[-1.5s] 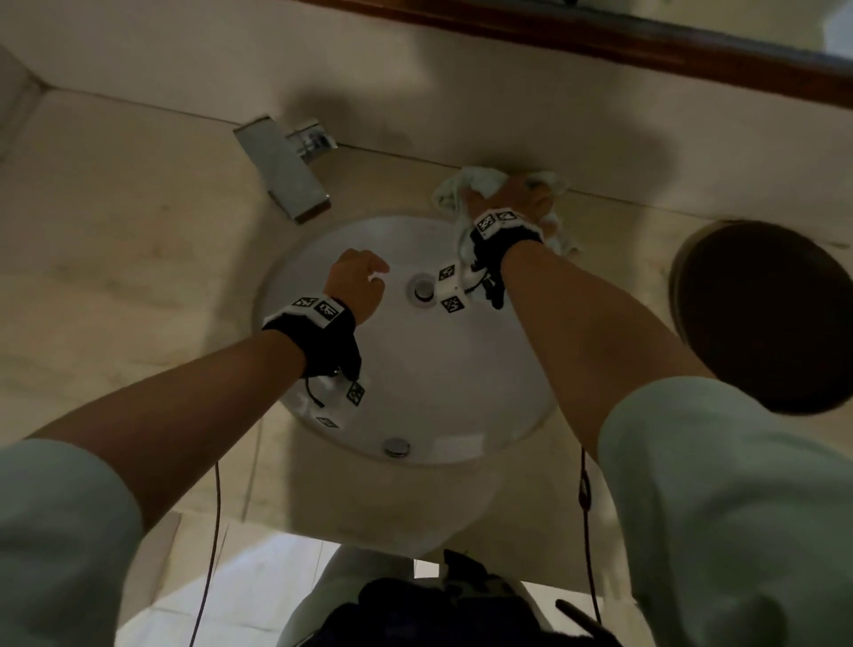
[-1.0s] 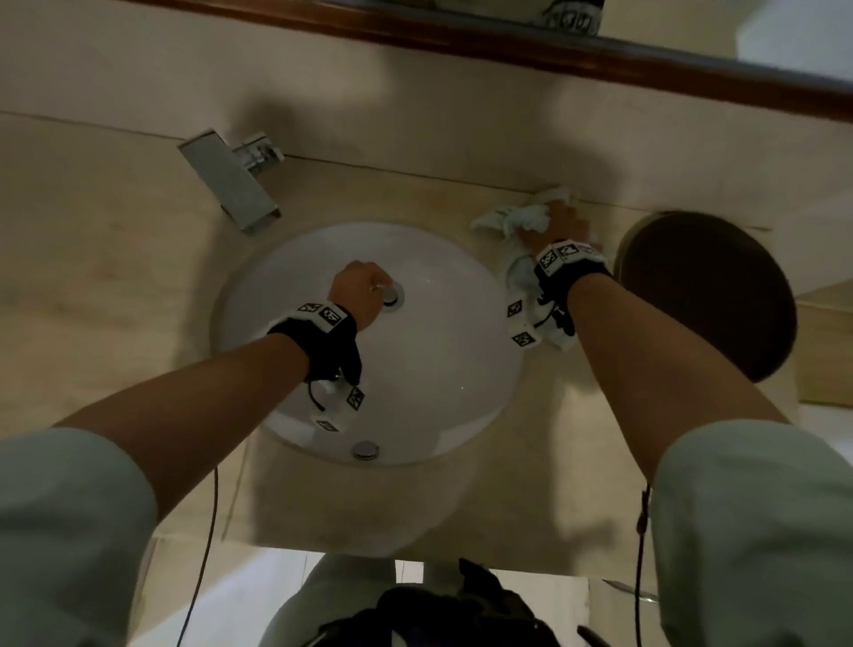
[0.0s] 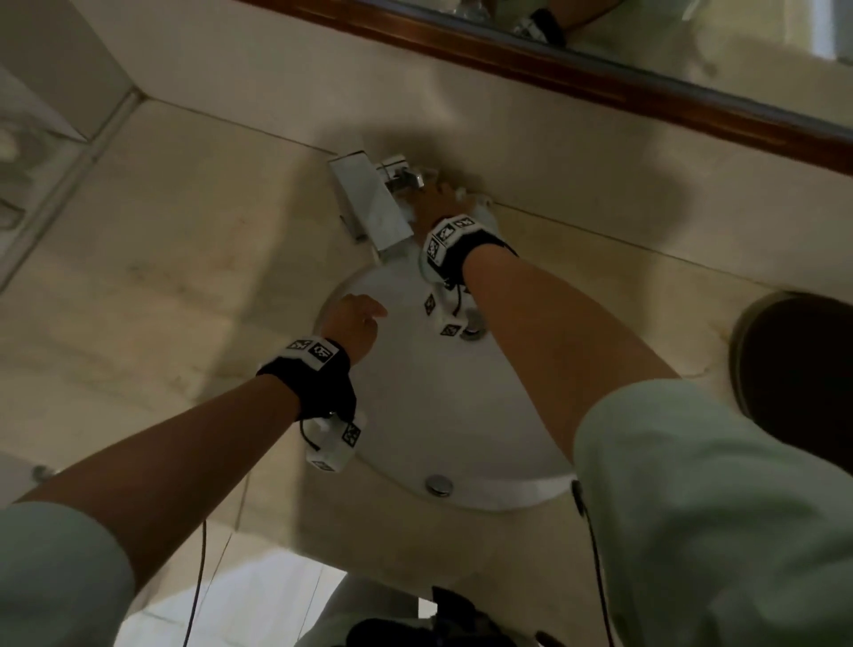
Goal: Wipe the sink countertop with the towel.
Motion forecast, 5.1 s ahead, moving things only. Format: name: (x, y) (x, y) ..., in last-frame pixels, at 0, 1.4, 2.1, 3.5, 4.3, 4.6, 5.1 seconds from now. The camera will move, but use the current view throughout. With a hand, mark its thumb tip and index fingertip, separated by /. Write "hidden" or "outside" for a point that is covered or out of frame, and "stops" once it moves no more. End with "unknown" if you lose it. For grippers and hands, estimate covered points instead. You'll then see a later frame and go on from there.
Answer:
pale green towel: (450, 216) (464, 217) (603, 280) (670, 299) (662, 297) (584, 265) (665, 306)
left hand: (362, 317)/(380, 313) (395, 293)/(413, 292) (467, 311)/(477, 307) (518, 346)/(525, 343) (480, 316)/(494, 319) (455, 317)/(474, 319) (469, 316)/(486, 318)
right hand: (411, 220)/(410, 185) (438, 214)/(441, 207) (587, 272)/(593, 267) (627, 287)/(652, 257) (600, 268)/(620, 248) (527, 244)/(562, 209) (637, 275)/(643, 258)

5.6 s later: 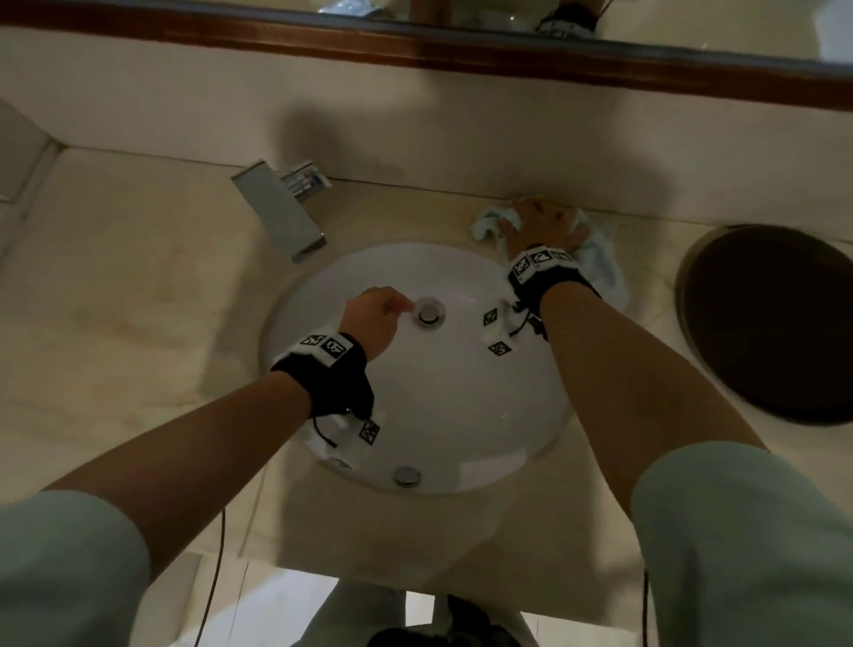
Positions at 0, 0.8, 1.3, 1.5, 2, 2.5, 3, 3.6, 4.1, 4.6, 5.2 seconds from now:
pale green towel: (553, 244) (550, 251) (574, 258) (529, 240) (409, 211) (390, 205) (464, 224) (575, 262) (466, 220) (545, 237) (499, 223)
left hand: (384, 311)/(408, 309) (408, 319)/(425, 315) (398, 325)/(414, 321) (378, 324)/(396, 323) (313, 329)/(340, 328) (317, 330)/(344, 328) (372, 317)/(394, 315) (448, 320)/(466, 320) (374, 334)/(397, 333) (409, 318)/(424, 316) (378, 304)/(392, 304)
right hand: (505, 222)/(521, 210) (510, 239)/(523, 226) (545, 238)/(560, 226) (494, 221)/(513, 207) (352, 201)/(366, 186) (327, 213)/(332, 196) (427, 235)/(436, 215) (550, 245)/(565, 233) (426, 215)/(439, 227) (507, 232)/(525, 222) (458, 215)/(475, 199)

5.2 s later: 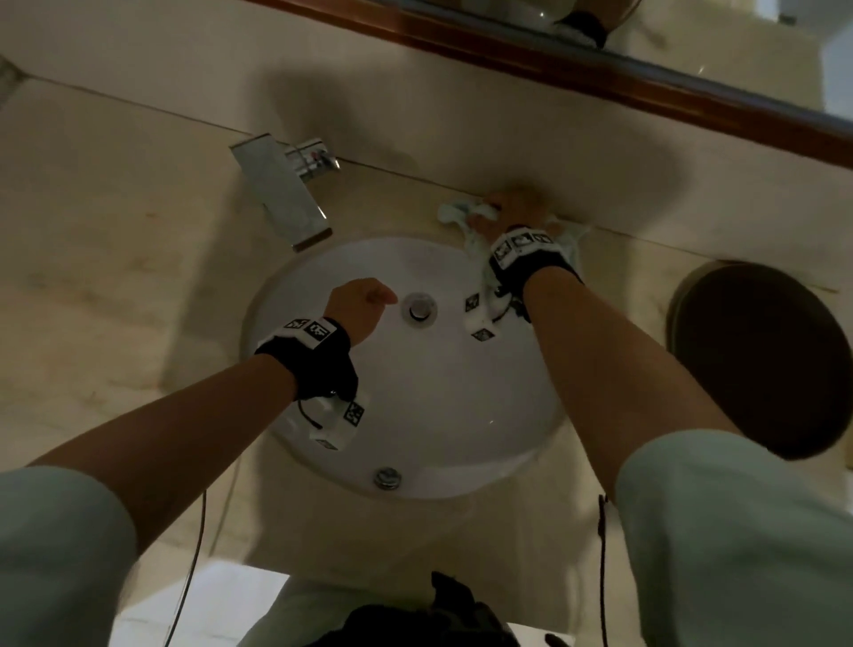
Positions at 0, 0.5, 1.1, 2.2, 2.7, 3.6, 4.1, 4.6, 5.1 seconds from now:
pale green towel: (507, 229) (467, 227) (591, 299) (594, 330) (592, 275) (584, 464) (583, 533) (594, 489) (596, 448)
left hand: (375, 299)/(389, 300) (365, 304)/(381, 296) (446, 321)/(460, 319) (481, 329)/(509, 332) (478, 357)/(488, 348) (468, 477)/(483, 463) (483, 543)/(482, 499) (498, 577)/(487, 511) (494, 577)/(484, 520)
right hand: (467, 216)/(485, 200) (419, 224)/(439, 212) (554, 279)/(571, 278) (554, 342)/(572, 292) (553, 283)/(574, 238) (538, 477)/(567, 422) (533, 561)/(580, 498) (546, 502)/(589, 428) (552, 458)/(599, 402)

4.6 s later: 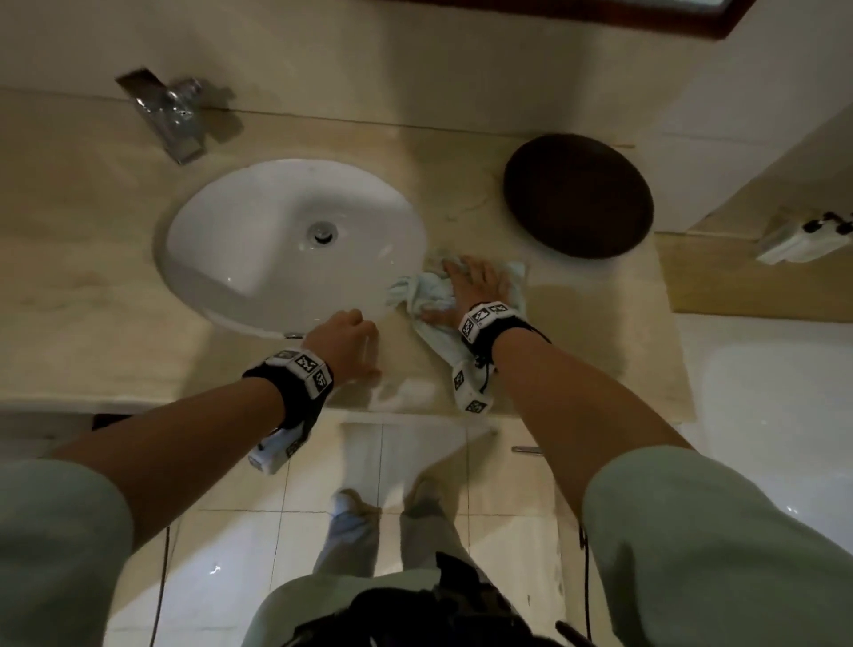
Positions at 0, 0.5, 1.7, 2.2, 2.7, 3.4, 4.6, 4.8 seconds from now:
pale green towel: (456, 302) (453, 274) (458, 320) (588, 330) (583, 340) (336, 359) (298, 364) (221, 357)
left hand: (383, 372)/(372, 332) (381, 374)/(369, 338) (377, 371)/(367, 332) (387, 345)/(366, 338) (398, 355)/(367, 338) (156, 376)/(125, 324) (103, 389)/(53, 339) (104, 388)/(54, 338)
right hand: (417, 314)/(445, 259) (417, 283)/(450, 241) (407, 317)/(451, 287) (551, 326)/(604, 300) (549, 329)/(605, 324) (281, 354)/(324, 329) (260, 353)/(303, 332) (175, 358)/(218, 320)

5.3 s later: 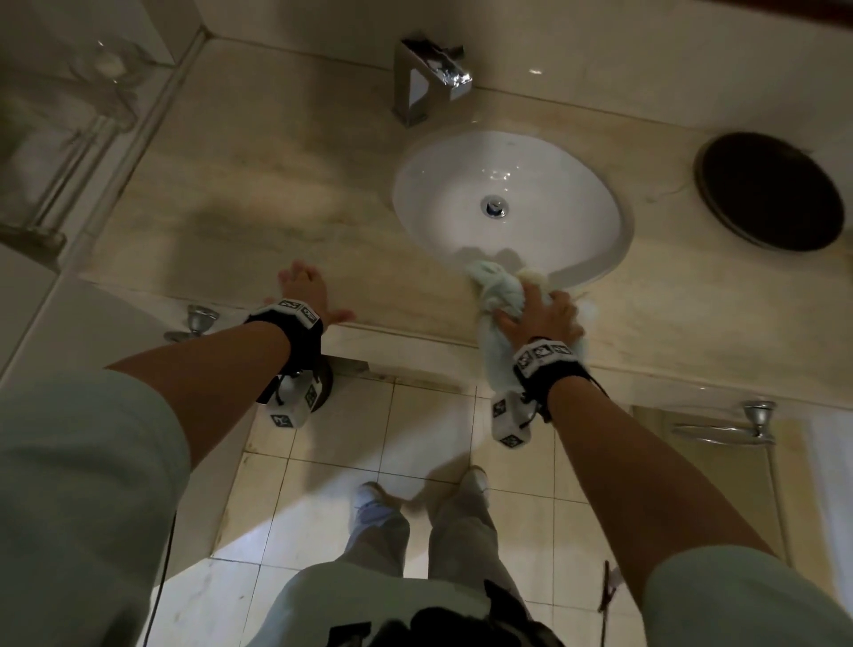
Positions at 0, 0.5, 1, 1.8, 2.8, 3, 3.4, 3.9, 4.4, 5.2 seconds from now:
pale green towel: (520, 316) (486, 313) (410, 302) (344, 179) (361, 237) (382, 269) (381, 266) (352, 176) (357, 188) (443, 308)
left hand: (354, 313)/(304, 267) (357, 314)/(305, 266) (334, 298)/(302, 253) (295, 259)/(238, 226) (296, 258)/(237, 220) (294, 253)/(242, 225) (281, 258)/(225, 207) (285, 252)/(218, 206) (282, 262)/(226, 204) (330, 296)/(313, 259)
right hand: (498, 311)/(526, 282) (456, 316)/(487, 282) (376, 316)/(396, 280) (320, 188)/(335, 152) (337, 249)/(352, 212) (356, 280)/(374, 244) (355, 277)/(374, 244) (326, 176)/(354, 148) (334, 183)/(357, 157) (417, 314)/(441, 278)

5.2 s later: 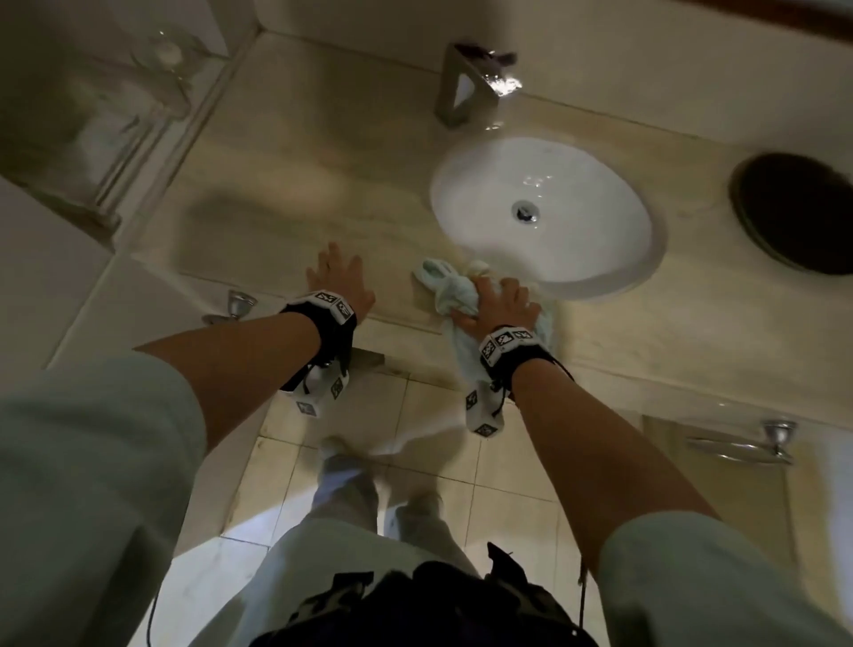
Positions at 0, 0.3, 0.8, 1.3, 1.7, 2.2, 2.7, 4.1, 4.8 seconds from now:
pale green towel: (477, 310) (597, 344) (513, 316) (341, 270) (335, 227) (335, 181) (344, 241) (235, 212) (360, 213)
left hand: (369, 291)/(353, 254) (409, 313)/(400, 278) (353, 291)/(341, 256) (226, 257)/(212, 235) (231, 237)/(211, 222) (222, 234)/(206, 220) (226, 244)/(206, 221) (205, 230)/(189, 200) (259, 198)/(236, 178)
right hand: (452, 314)/(477, 280) (568, 340)/(603, 316) (482, 306)/(516, 284) (303, 279)/(328, 246) (301, 227)/(326, 195) (295, 172)/(320, 139) (314, 259)/(323, 221) (215, 233)/(208, 198) (334, 224)/(345, 196)

